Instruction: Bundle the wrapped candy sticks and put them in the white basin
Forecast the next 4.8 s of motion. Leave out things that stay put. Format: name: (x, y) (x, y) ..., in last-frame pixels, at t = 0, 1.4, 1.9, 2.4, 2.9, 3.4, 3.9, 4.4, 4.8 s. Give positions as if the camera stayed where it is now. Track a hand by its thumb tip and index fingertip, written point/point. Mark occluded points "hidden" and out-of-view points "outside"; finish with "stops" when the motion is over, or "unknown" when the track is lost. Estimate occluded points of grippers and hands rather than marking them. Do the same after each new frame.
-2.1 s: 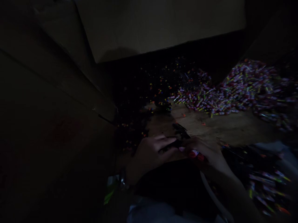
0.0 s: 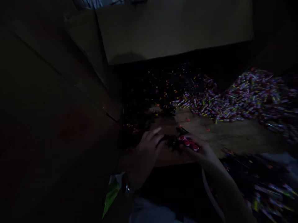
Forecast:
handful of pink wrapped candies: (190, 143) (199, 143) (198, 144) (187, 151) (196, 159) (189, 157) (189, 156) (192, 152) (193, 148)
left hand: (163, 140)/(164, 137) (174, 147)/(178, 138) (150, 150)/(159, 145) (165, 153)/(169, 143) (173, 156)/(173, 150) (170, 155)/(173, 153) (169, 156)/(169, 158) (174, 155)/(174, 157) (177, 154)/(177, 156)
right hand: (181, 146)/(179, 141) (190, 143)/(190, 143) (190, 144)/(193, 136) (179, 155)/(176, 150) (186, 161)/(183, 158) (185, 160)/(182, 159) (183, 158)/(179, 158) (186, 154)/(184, 154) (188, 147)/(184, 141)

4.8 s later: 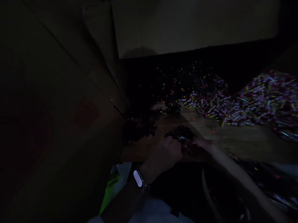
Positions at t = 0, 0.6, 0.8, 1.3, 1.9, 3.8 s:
white plastic basin: (250, 197) (250, 197) (250, 197) (250, 197) (250, 197) (244, 201)
handful of pink wrapped candies: (195, 147) (197, 141) (198, 142) (210, 149) (203, 149) hidden
bundle of black sticks: (183, 135) (181, 138) (182, 138) (186, 139) (190, 132) hidden
left hand: (178, 151)/(177, 153) (149, 126)/(154, 124) (161, 130)/(166, 126) (147, 128)/(152, 124) (176, 149)/(178, 144) (250, 217)/(263, 193)
right hand: (189, 146)/(186, 139) (192, 141)/(190, 134) (191, 141)/(188, 135) (203, 148)/(203, 142) (195, 148)/(193, 143) outside

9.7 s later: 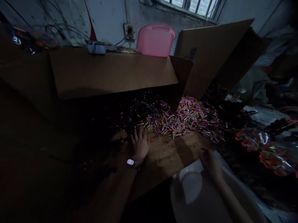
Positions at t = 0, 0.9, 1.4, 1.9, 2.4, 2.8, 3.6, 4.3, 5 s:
handful of pink wrapped candies: hidden hidden (162, 127) (157, 130) (152, 140) (148, 158) (149, 167) (157, 151) (156, 167)
left hand: (149, 139)/(147, 132) (136, 157)/(139, 150) (116, 156)/(118, 154) unknown
right hand: (201, 153)/(201, 150) (168, 130)/(168, 128) (159, 125)/(158, 125) (159, 134)/(154, 135) (148, 143)/(146, 140) (141, 161)/(140, 160) (150, 170)/(142, 168) (159, 153)/(151, 152) (146, 168)/(147, 172)

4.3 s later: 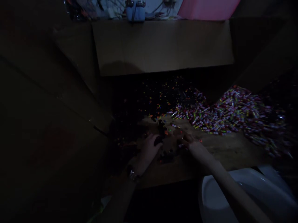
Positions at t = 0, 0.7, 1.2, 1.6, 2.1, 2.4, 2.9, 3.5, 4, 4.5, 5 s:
handful of pink wrapped candies: (185, 143) (189, 161) (189, 161) (183, 169) (194, 154) (198, 152) (203, 144) (202, 146) (200, 152) (195, 161) (191, 152)
small bunch of black sticks: (162, 128) (162, 128) (162, 128) (162, 128) (161, 123) (166, 124) (174, 134) (176, 142) (176, 149) (176, 155) (172, 154)
left hand: (161, 143)/(161, 138) (166, 143)/(162, 138) (166, 146)/(163, 141) (166, 149)/(166, 144) (167, 129)/(167, 120) (166, 132)/(164, 120) (177, 137)/(179, 132) (181, 144)/(184, 138) (183, 154)/(185, 147) (182, 166)/(174, 158) (154, 146)/(156, 143)
right hand: (187, 145)/(178, 142) (178, 160)/(177, 163) (179, 162)/(177, 166) (174, 166)/(171, 168) (197, 158)/(188, 144) (192, 152)/(188, 149) (193, 143)/(191, 140) (192, 146)/(191, 144) (190, 152)/(190, 150) (187, 161)/(184, 158) (186, 153)/(183, 147)

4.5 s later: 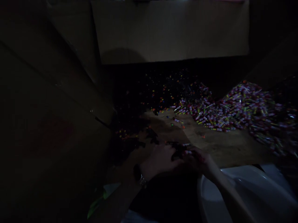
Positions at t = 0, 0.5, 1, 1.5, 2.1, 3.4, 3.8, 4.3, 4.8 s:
handful of pink wrapped candies: (196, 155) (192, 147) (188, 144) (188, 151) (198, 149) (188, 152) (187, 153) (180, 152) (178, 156)
left hand: (183, 160)/(175, 152) (155, 140)/(157, 137) (173, 142)/(175, 136) (176, 151)/(181, 138) (163, 134)/(163, 124) (162, 130)/(161, 130) (162, 131)/(161, 130) (160, 133)/(159, 134) (161, 133)/(163, 133)
right hand: (188, 155)/(185, 153) (188, 147)/(184, 142) (179, 144)/(178, 141) (180, 149)/(179, 148) (191, 146)/(189, 136) (180, 151)/(178, 148) (180, 151)/(180, 148) (175, 152)/(175, 152) (172, 155)/(172, 156)

